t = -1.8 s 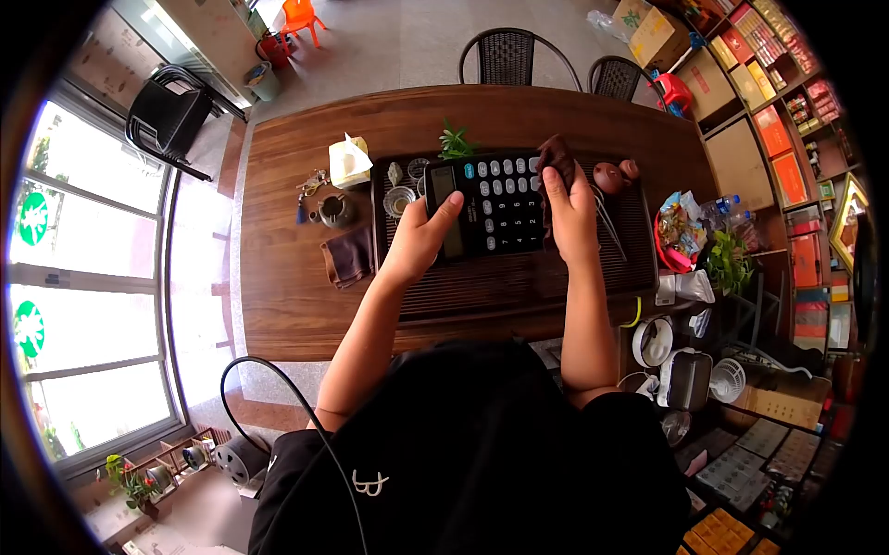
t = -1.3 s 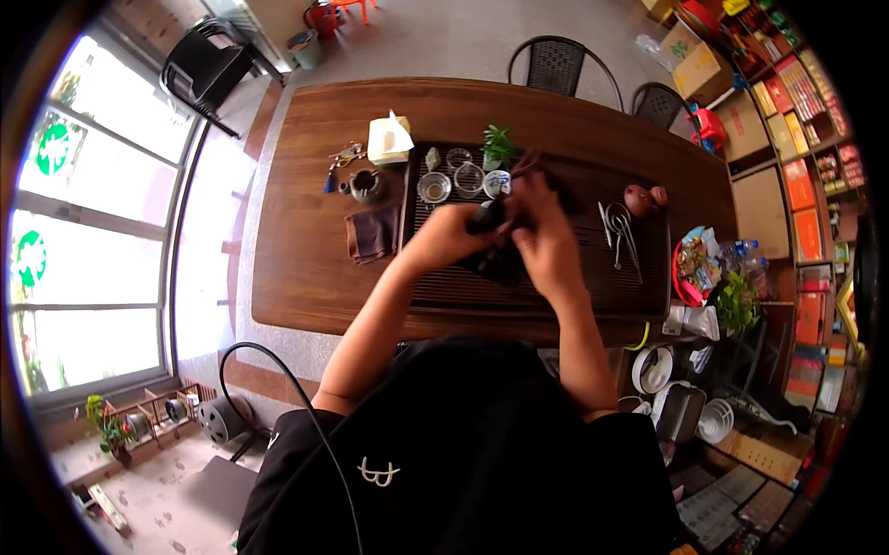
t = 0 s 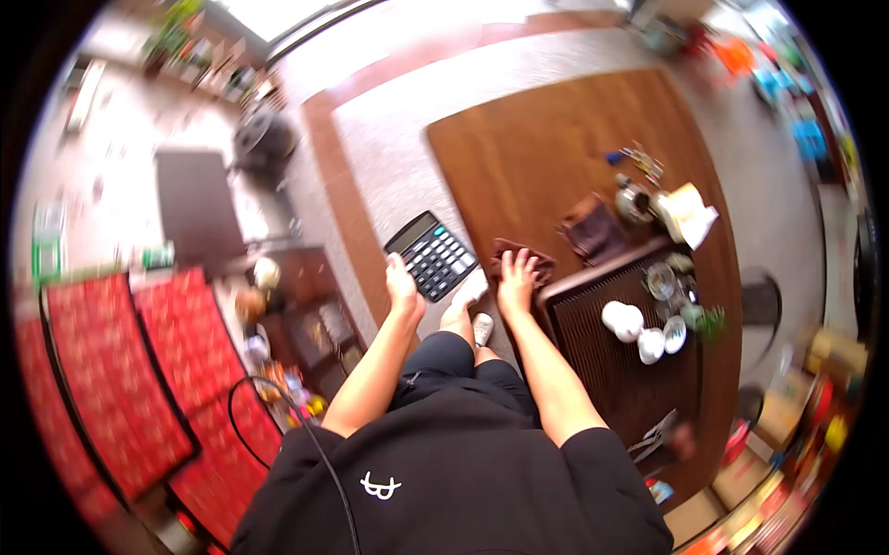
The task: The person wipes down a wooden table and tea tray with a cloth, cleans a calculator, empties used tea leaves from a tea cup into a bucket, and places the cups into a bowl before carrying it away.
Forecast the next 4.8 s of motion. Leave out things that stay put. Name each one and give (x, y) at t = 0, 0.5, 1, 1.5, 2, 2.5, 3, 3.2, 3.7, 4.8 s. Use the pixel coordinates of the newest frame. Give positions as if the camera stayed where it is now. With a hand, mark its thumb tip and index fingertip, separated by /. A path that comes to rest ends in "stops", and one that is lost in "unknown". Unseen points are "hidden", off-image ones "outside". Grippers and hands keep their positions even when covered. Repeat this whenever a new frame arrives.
black calculator: (432, 257) (351, 340) (300, 360) (290, 351) (283, 353) (288, 353) (288, 353) hidden hidden hidden
dark brown wiping cloth: (524, 261) (444, 273) (444, 297) (429, 308) (432, 310) (428, 310) (440, 288) (489, 303) (539, 392) (599, 400)
white gaiwan lid: (650, 344) (650, 344) (650, 344) (650, 344) (650, 344) (650, 344) (650, 344) (650, 344) (650, 344) (664, 362)
left hand: (390, 253)/(407, 248) (332, 371)/(341, 353) (288, 377)/(293, 372) (271, 359)/(281, 370) (298, 347)/(275, 352) (301, 348)/(273, 352) (384, 267)/(379, 247) (476, 302)/(483, 300) (566, 407)/(567, 401) (632, 370)/(630, 344)
right hand: (505, 276)/(506, 250) (430, 271)/(422, 263) (419, 299)/(414, 289) (402, 308)/(398, 300) (404, 312)/(400, 304) (400, 310)/(397, 302) (426, 284)/(433, 272) (498, 310)/(503, 297) (555, 424)/(569, 416) (678, 378)/(676, 371)

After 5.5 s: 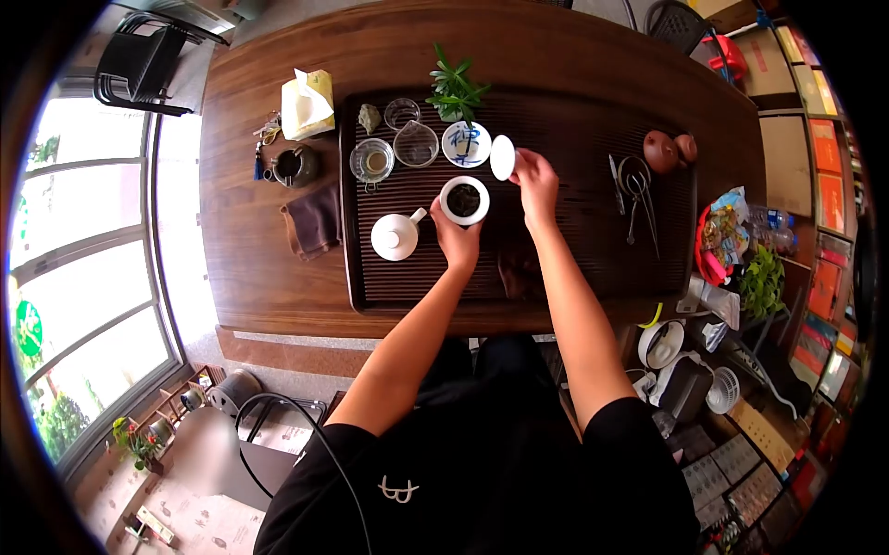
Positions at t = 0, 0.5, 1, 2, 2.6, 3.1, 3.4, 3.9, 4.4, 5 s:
white gaiwan lid: (503, 157) (472, 142) (473, 145) (496, 162) (657, 338) (682, 348) (685, 338) stops
blue-patterned white saucer: (465, 143) (465, 143) (462, 146) (492, 158) (663, 337) (684, 352) (689, 341) stops
glass tea strainer: (371, 160) (371, 160) (376, 157) (417, 142) (638, 297) (681, 351) (671, 343) hidden hidden hidden
clear glass pitcher: (415, 144) (415, 144) (415, 144) (424, 146) (660, 315) (687, 359) (677, 354) (672, 350) stops
left hand: (482, 213)/(441, 194) (483, 246)/(432, 213) (394, 175)/(345, 137) (434, 161)/(410, 112) (646, 326)/(684, 291) (679, 365)/(702, 359) (670, 352)/(685, 357) (666, 349)/(680, 353) (665, 350)/(679, 353) (658, 350)/(679, 334)
right hand: (516, 154)/(515, 151) (482, 128)/(491, 127) (473, 144)/(481, 138) (501, 159)/(506, 159) (666, 343)/(663, 340) (686, 354)/(689, 356) (688, 345)/(694, 345) (686, 345)/(693, 342) (684, 346)/(694, 340) (678, 351)/(680, 350)

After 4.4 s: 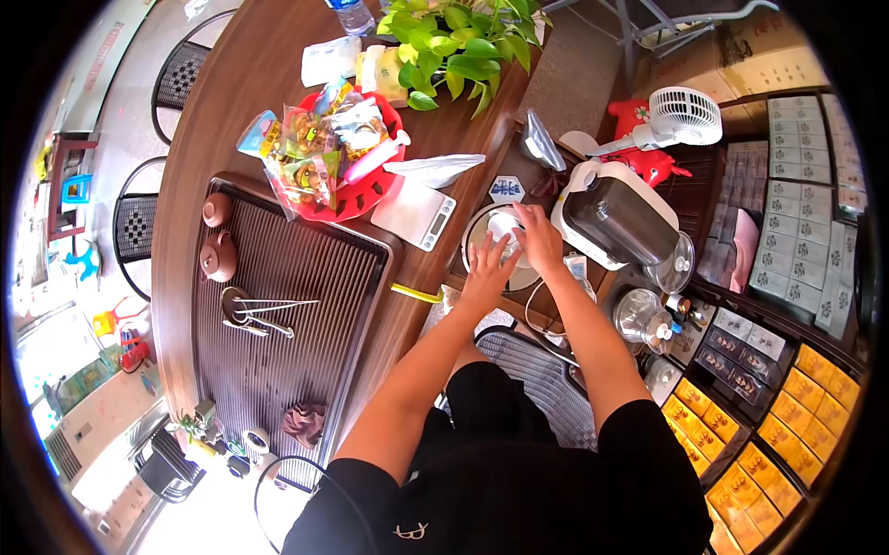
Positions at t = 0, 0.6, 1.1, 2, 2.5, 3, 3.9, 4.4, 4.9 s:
white gaiwan tea cup: (256, 441) (256, 441) (256, 441) (256, 441) (256, 441) (256, 441) (256, 441) (255, 441) (323, 435)
silver tea knife: (244, 327) (244, 327) (244, 327) (244, 327) (241, 329) (255, 433) (302, 482) (292, 492) hidden
metal tea tongs: (272, 309) (272, 309) (272, 309) (272, 309) (272, 309) (272, 309) (251, 313) (270, 328) (270, 328)
left hand: (497, 276)/(518, 249) (494, 280)/(486, 238) (500, 294)/(481, 248) (279, 376)/(271, 361) (248, 469)/(242, 464) (253, 448)/(253, 433) (301, 485)/(298, 484) (283, 498)/(279, 500) (310, 498)/(314, 490)
right hand: (516, 229)/(515, 207) (513, 249)/(514, 244) (518, 231)/(516, 227) (434, 272)/(439, 256) (245, 360)/(240, 348) (262, 455)/(257, 451) (260, 337)/(247, 320) (265, 459)/(230, 451) (314, 458)/(306, 444)

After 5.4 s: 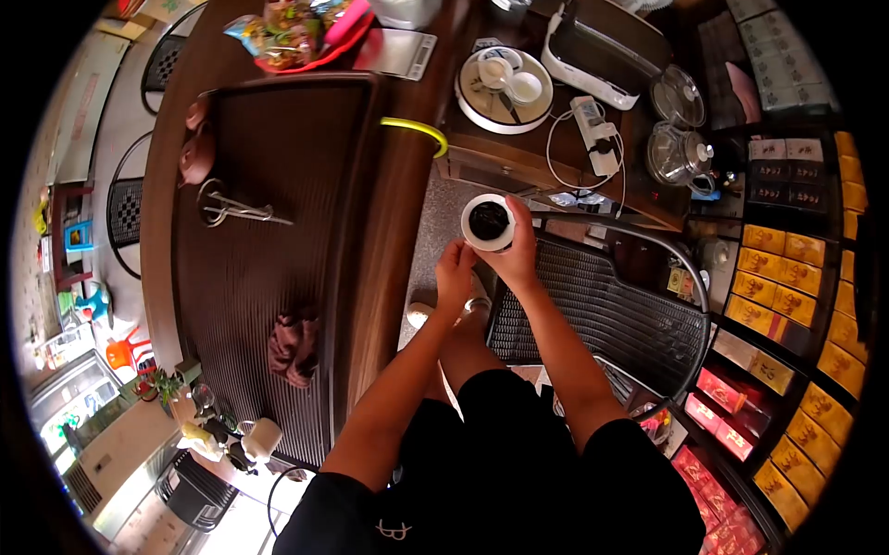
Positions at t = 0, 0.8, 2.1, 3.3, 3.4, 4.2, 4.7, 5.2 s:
white gaiwan tea cup: (488, 222) (487, 211) (451, 239) (452, 245) (468, 234) (520, 80) (515, 74) (529, 92)
red plastic bucket: hidden (424, 156) (437, 219) stops
left hand: (471, 246)/(477, 247) (422, 173)/(407, 173) (455, 263)/(466, 255) (453, 292)/(457, 290) (455, 293)/(459, 291) (394, 193)/(394, 193) (408, 195)/(397, 193) (409, 195)/(396, 198)
right hand: (471, 242)/(507, 198) (474, 225)/(501, 193) (442, 252)/(457, 221) (442, 261)/(463, 229) (454, 251)/(481, 216) (531, 71)/(516, 58) (536, 75)/(512, 55) (527, 114)/(545, 119)

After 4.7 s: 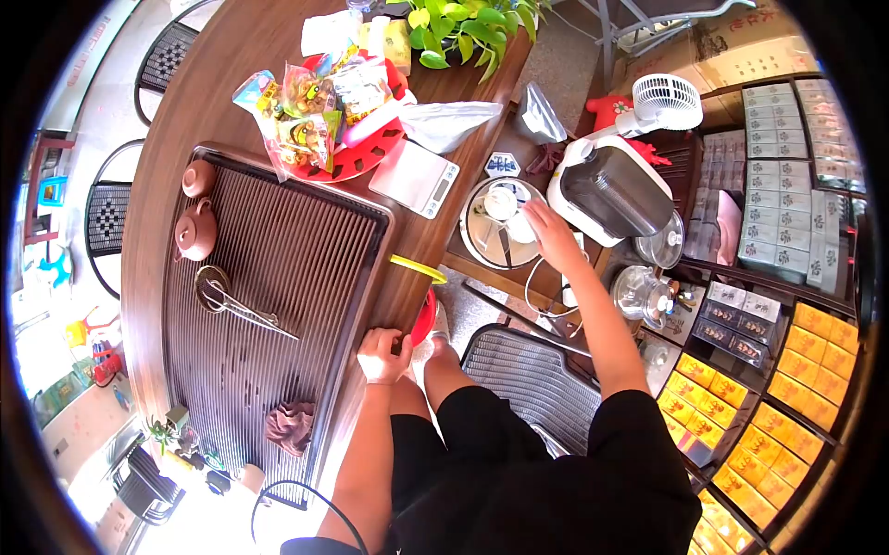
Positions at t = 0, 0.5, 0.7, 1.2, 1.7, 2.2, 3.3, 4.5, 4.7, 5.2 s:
dark brown wiping cloth: (289, 426) (289, 426) (289, 426) (289, 426) (289, 426) (289, 426) (264, 456) (219, 527) stops
white gaiwan tea cup: (522, 225) (527, 223) (529, 224) (548, 247) (297, 348) (206, 389) stops
blue-patterned white saucer: hidden hidden hidden hidden (262, 365) (196, 399) stops
glass tea strainer: hidden hidden hidden hidden (276, 387) (207, 415) stops
clear glass pitcher: (489, 234) (489, 234) (489, 236) (497, 289) (304, 426) (226, 437) stops
large white basin bowl: (503, 223) (505, 223) (506, 223) (515, 258) (302, 380) (221, 407) stops
white ceramic mug: (250, 479) (250, 479) (250, 479) (250, 479) (250, 479) (250, 479) (258, 512) (263, 478) (269, 465) (276, 380)
white knobbed mug lid: hidden hidden hidden (245, 489) (245, 489) (245, 489) (254, 521) (240, 512) (248, 502) (251, 486)
left hand: (406, 335)/(398, 336) (407, 335)/(397, 339) (406, 335)/(395, 340) (400, 342)/(391, 340) (282, 463)/(283, 445) (262, 509)/(257, 509) (254, 519)/(246, 529) (228, 519)/(230, 497) (231, 510)/(241, 489) (245, 490)/(246, 473)
right hand: (541, 230)/(526, 208) (519, 250)/(533, 250) (518, 255)/(535, 245) (540, 294)/(556, 269) (342, 391)/(336, 360) (236, 416)/(230, 390) (289, 463)/(275, 461) (266, 507)/(235, 479) (267, 503)/(247, 464) (285, 397)/(239, 399)

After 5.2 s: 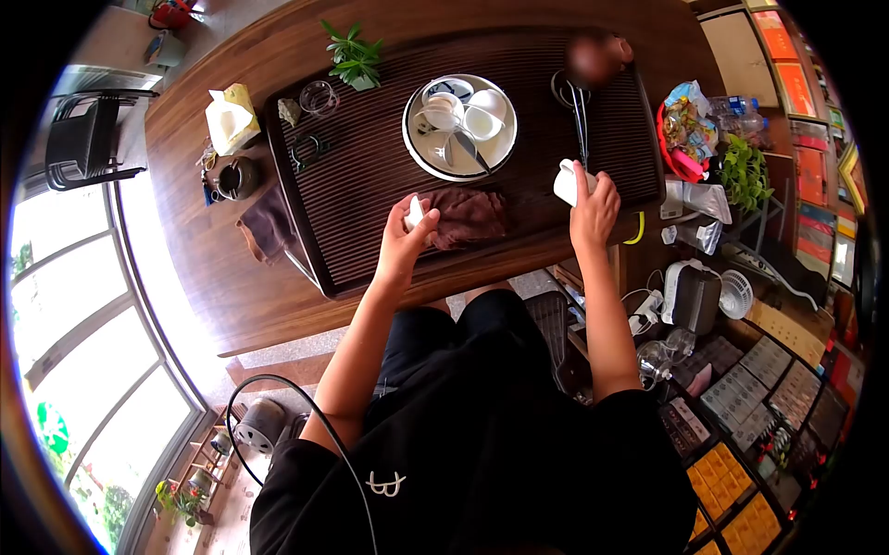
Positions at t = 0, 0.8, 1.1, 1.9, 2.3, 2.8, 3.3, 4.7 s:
dark brown wiping cloth: (467, 218) (467, 218) (467, 218) (467, 218) (467, 218) (467, 218) (467, 218) (414, 118)
blue-patterned white saucer: (447, 93) (447, 93) (447, 93) (447, 93) hidden hidden hidden (333, 218)
clear glass pitcher: (439, 144) hidden hidden hidden hidden hidden hidden (312, 240)
large white basin bowl: (458, 128) (458, 128) (458, 128) (458, 128) (458, 128) (458, 128) (460, 128) (354, 249)
white ceramic mug: (572, 183) (484, 145) (480, 144) (469, 147) (461, 152) (482, 144) (477, 149) (372, 283)
white knobbed mug lid: (415, 214) (434, 167) (437, 167) (429, 105) (492, 98) (495, 99) (485, 100) (366, 226)
left hand: (429, 210)/(419, 198) (433, 155)/(425, 141) (437, 158)/(427, 141) (445, 105)/(422, 91) (503, 109)/(486, 84) (503, 112)/(486, 85) (457, 85)/(457, 68) (330, 292)/(315, 270)
right hand: (584, 200)/(579, 163) (479, 173)/(519, 121) (475, 168)/(514, 118) (469, 167)/(503, 108) (462, 165)/(496, 118) (490, 163)/(501, 112) (483, 165)/(485, 124) (394, 133)/(389, 107)

